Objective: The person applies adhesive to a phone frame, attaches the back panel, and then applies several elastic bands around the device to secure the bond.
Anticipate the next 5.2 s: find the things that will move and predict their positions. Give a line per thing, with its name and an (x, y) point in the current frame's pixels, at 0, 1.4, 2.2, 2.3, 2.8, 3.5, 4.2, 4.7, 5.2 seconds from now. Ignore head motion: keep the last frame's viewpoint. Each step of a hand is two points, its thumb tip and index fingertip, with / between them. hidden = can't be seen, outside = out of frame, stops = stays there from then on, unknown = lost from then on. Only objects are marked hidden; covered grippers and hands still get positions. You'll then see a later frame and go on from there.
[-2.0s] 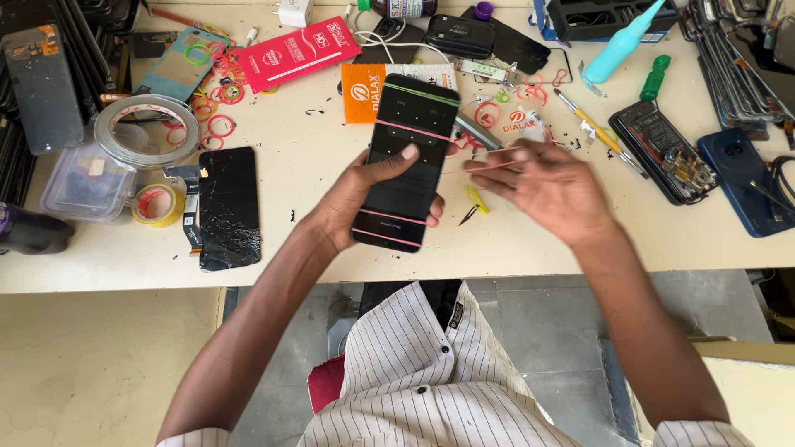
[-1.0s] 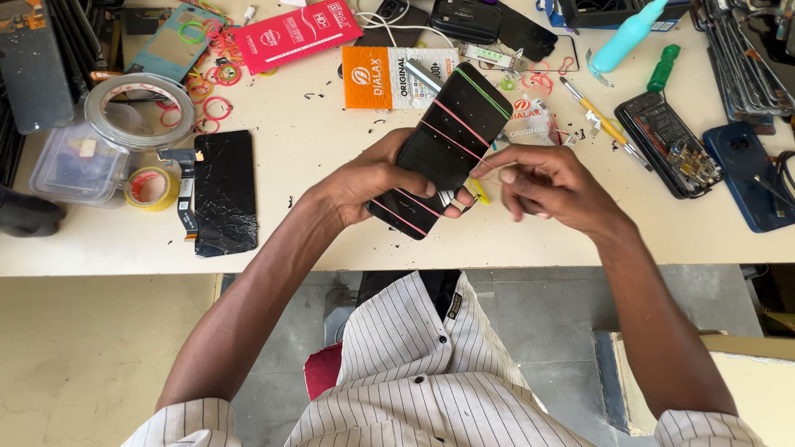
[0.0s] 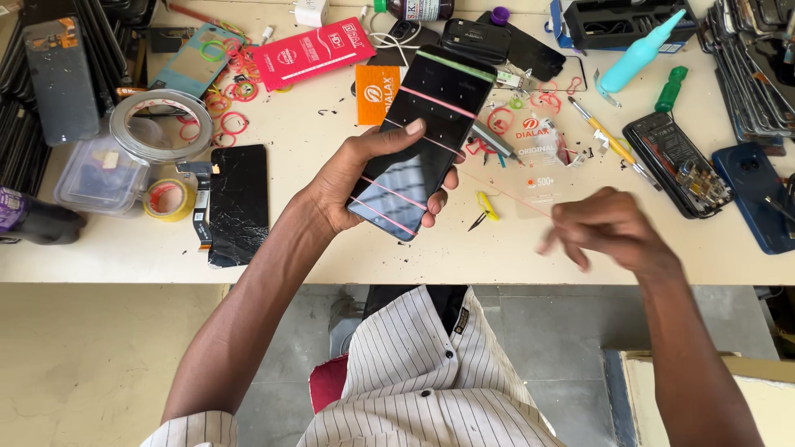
black smartphone: (421, 143) (478, 175) (465, 163) (464, 154) (444, 145) (451, 147) (451, 155) (457, 170) (448, 201)
pink rubber band: (478, 180) (469, 170) (460, 152) (450, 171) (448, 145) (452, 150) (452, 158) (457, 171) (451, 205)
green rubber band: (456, 66) (528, 155) (512, 150) (510, 134) (468, 79) (474, 81) (469, 88) (471, 101) (465, 136)
left hand: (417, 121)/(451, 147) (456, 200)/(461, 174) (433, 175)/(438, 151) (445, 189)/(441, 152) (402, 111)/(466, 138) (411, 132)/(472, 153) (414, 144)/(476, 157) (420, 142)/(479, 141) (427, 130)/(484, 165)
right hand: (561, 226)/(546, 243) (612, 82)/(534, 148) (575, 198)/(488, 185) (466, 246)/(448, 198) (483, 166)/(489, 143) (485, 169)/(489, 160) (485, 172)/(488, 162) (515, 139)/(526, 115) (488, 147)/(496, 126)

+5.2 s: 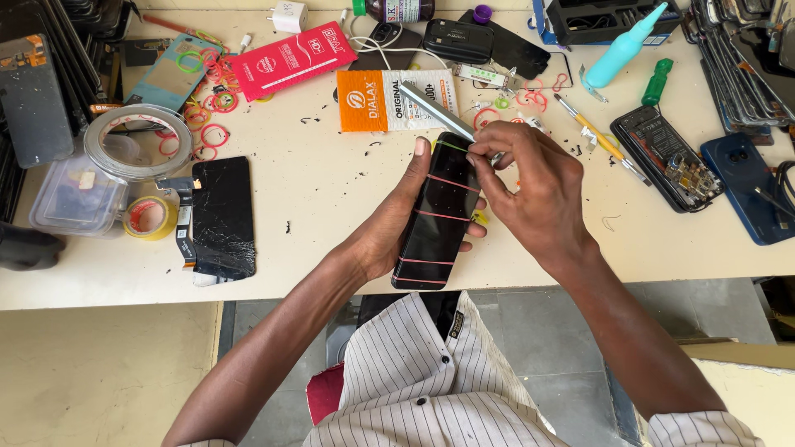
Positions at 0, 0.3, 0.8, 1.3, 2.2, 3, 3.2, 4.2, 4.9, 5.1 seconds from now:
black smartphone: (439, 212) (426, 212) (414, 214) (433, 225) (408, 219) (426, 228) (426, 230) (433, 207) (436, 174) (424, 160)
pink rubber band: (441, 216) (427, 215) (413, 219) (427, 235) (407, 225) (424, 233) (425, 234) (441, 203) (436, 174) (421, 165)
green rubber band: (453, 147) (455, 152) (470, 180) (483, 176) (450, 163) (464, 169) (465, 171) (367, 220) (417, 245) (410, 239)
left hand: (415, 142)/(475, 174) (428, 130)/(466, 173) (409, 129)/(464, 165) (430, 133)/(489, 202) (402, 131)/(464, 154) (423, 140)/(474, 167) (426, 139)/(480, 162) (369, 110)/(476, 174) (396, 127)/(468, 133) (377, 126)/(446, 130)
right hand: (477, 157)/(484, 137) (484, 172)/(517, 153) (606, 236)/(550, 240) (550, 202)/(544, 218) (473, 197)/(478, 186) (501, 186)/(506, 175) (500, 187)/(507, 177) (509, 169)/(481, 158) (520, 117)/(518, 101) (495, 164)/(490, 150)

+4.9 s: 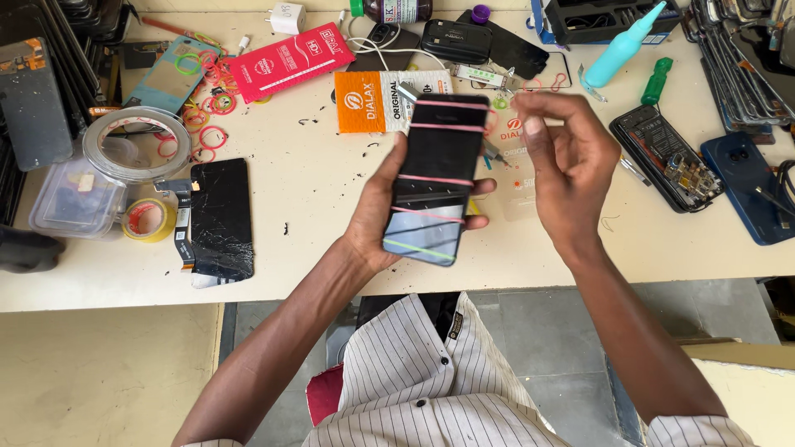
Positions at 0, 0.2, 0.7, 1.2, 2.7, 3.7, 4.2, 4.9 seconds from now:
black smartphone: (436, 179) (424, 166) (447, 158) (450, 156) (422, 204) (419, 203) (425, 206) (423, 199)
pink rubber band: (436, 179) (421, 170) (446, 162) (447, 162) (423, 209) (421, 207) (429, 209) (426, 202)
green rubber band: (417, 250) (410, 244) (427, 231) (427, 231) (411, 267) (411, 263) (412, 264) (413, 257)
pink rubber band: hidden hidden hidden hidden hidden (533, 103) (528, 107) (510, 91)
left hand: (396, 133)/(467, 138) (377, 131)/(446, 135) (400, 150)/(446, 147) (403, 152)/(453, 152) (430, 156)/(448, 176) (428, 165)/(448, 181) (443, 168)/(456, 189) (438, 159)/(461, 178)
right hand: (518, 123)/(516, 107) (494, 169)/(489, 155) (485, 182)/(492, 168) (485, 181)/(490, 167) (509, 167)/(505, 150) (556, 92)/(554, 85) (536, 101)/(533, 91) (514, 86)/(524, 85)

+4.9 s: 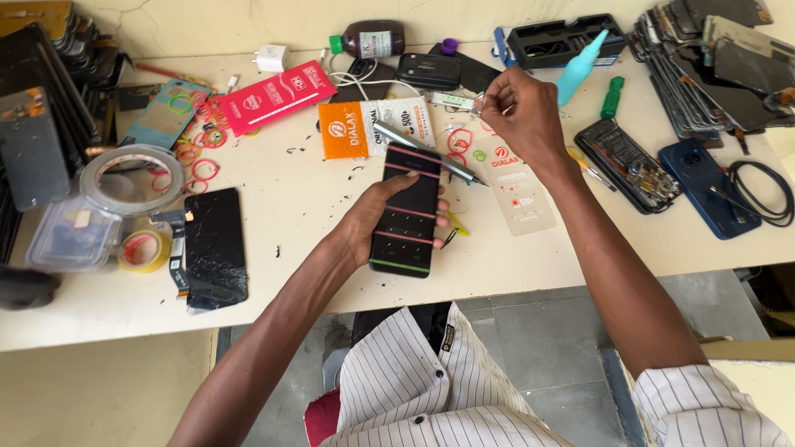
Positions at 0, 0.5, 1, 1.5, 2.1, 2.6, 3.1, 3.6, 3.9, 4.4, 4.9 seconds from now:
black smartphone: (406, 210) (399, 195) (386, 196) (395, 215) (392, 194) (370, 185) (435, 283) (392, 196) (404, 192) (445, 219) (419, 184)
pink rubber band: (409, 212) (402, 201) (388, 201) (400, 230) (403, 206) (369, 192) (433, 295) (400, 211) (406, 209) hidden hidden
green rubber band: (400, 266) (402, 257) (394, 262) (360, 275) (359, 258) (341, 256) (364, 305) (354, 256) (370, 263) hidden hidden
pink rubber band: (479, 107) (436, 158) (420, 148) (419, 172) (434, 181) (438, 199) (457, 267) (419, 190) (442, 204) (453, 189) (425, 183)
left hand: (416, 171)/(440, 189) (402, 158)/(428, 157) (374, 155)/(416, 157) (416, 217)/(414, 172) (400, 191)/(410, 183) (353, 144)/(403, 169) (460, 272)/(450, 299) (407, 177)/(416, 197) (408, 172)/(413, 187) (434, 248)/(443, 195) (405, 193)/(403, 171)
right hand: (482, 102)/(491, 101) (441, 157)/(434, 143) (441, 160)/(429, 156) (502, 147)/(462, 144) (497, 210)/(500, 221) (527, 237)/(511, 230) (441, 201)/(450, 219) (457, 254)/(458, 232) (594, 229)/(518, 248) (549, 123)/(470, 166) (466, 216)/(449, 210)

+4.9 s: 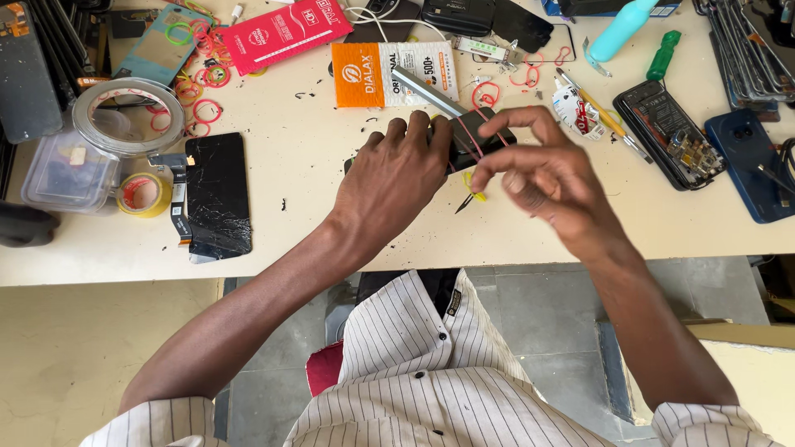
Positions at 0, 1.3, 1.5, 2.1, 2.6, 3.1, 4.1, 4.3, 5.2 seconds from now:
black smartphone: (445, 145) (432, 161) (431, 155) (449, 142) (485, 147) (439, 149) (413, 149) (420, 160) (426, 147)
pink rubber band: hidden (426, 166) (427, 163) (450, 145) (484, 150) (463, 152) (418, 157) (417, 156) (410, 150)
green rubber band: hidden (402, 234) (411, 230) (454, 206) (484, 210) (435, 206) (405, 216) stops
pink rubber band: (455, 144) (438, 142) (435, 136) (451, 121) (488, 128) (437, 128) hidden hidden hidden
pink rubber band: hidden hidden hidden hidden (527, 83) (500, 101) (465, 141) (456, 142) (451, 153)
left hand: (428, 154)/(428, 129) (401, 121)/(464, 139) (393, 114)/(464, 133) (427, 92)/(476, 107) (475, 96)/(512, 122) (471, 131)/(437, 55) (449, 146)/(445, 148) (455, 149)/(454, 153) (457, 154)/(450, 150)
right hand: (500, 186)/(477, 177) (478, 166)/(481, 153) (475, 157)/(479, 140) (562, 90)/(560, 72) (539, 74)/(540, 69) (502, 100)/(509, 90) (470, 142)/(459, 125) (467, 140)/(460, 119) (512, 118)/(504, 105)

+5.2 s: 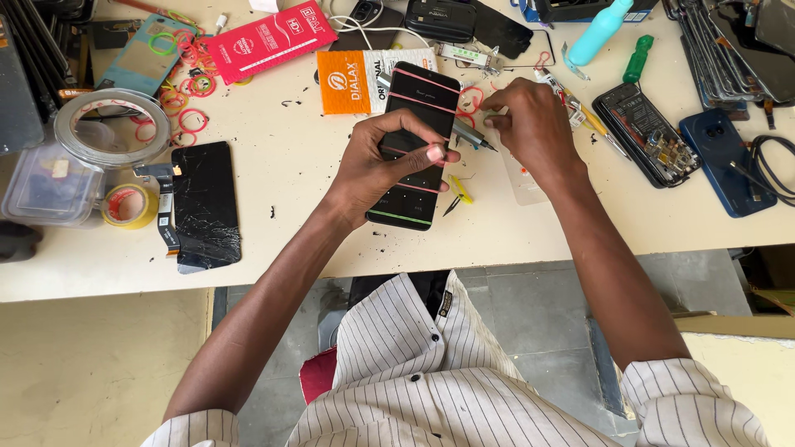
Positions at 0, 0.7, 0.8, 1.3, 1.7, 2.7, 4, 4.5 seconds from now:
black smartphone: (414, 147) (402, 141) (401, 139) (395, 138) (394, 139) (260, 167) (213, 154) (146, 198)
green rubber band: (400, 217) (393, 215) (392, 214) (389, 209) (389, 210) (282, 229) (258, 211) (194, 256)
pink rubber band: (439, 151) (426, 133) (423, 131) (423, 139) (414, 143) hidden hidden hidden
grey metal pen-shaped screwdriver: (462, 129) (471, 102) (469, 96) (456, 86) stops
left hand: (444, 153)/(437, 149) (432, 145)/(431, 137) (429, 140)/(430, 133) (420, 147)/(428, 140) (406, 146)/(410, 151) (279, 153)/(274, 152) (238, 124)/(230, 107) (163, 165)/(170, 159)
right hand: (497, 118)/(488, 105) (489, 119)/(485, 97) (502, 109)/(498, 88) (480, 129)/(476, 122) (478, 128)/(471, 111) (284, 84)/(283, 82) (235, 72)/(235, 70) (171, 92)/(166, 91)

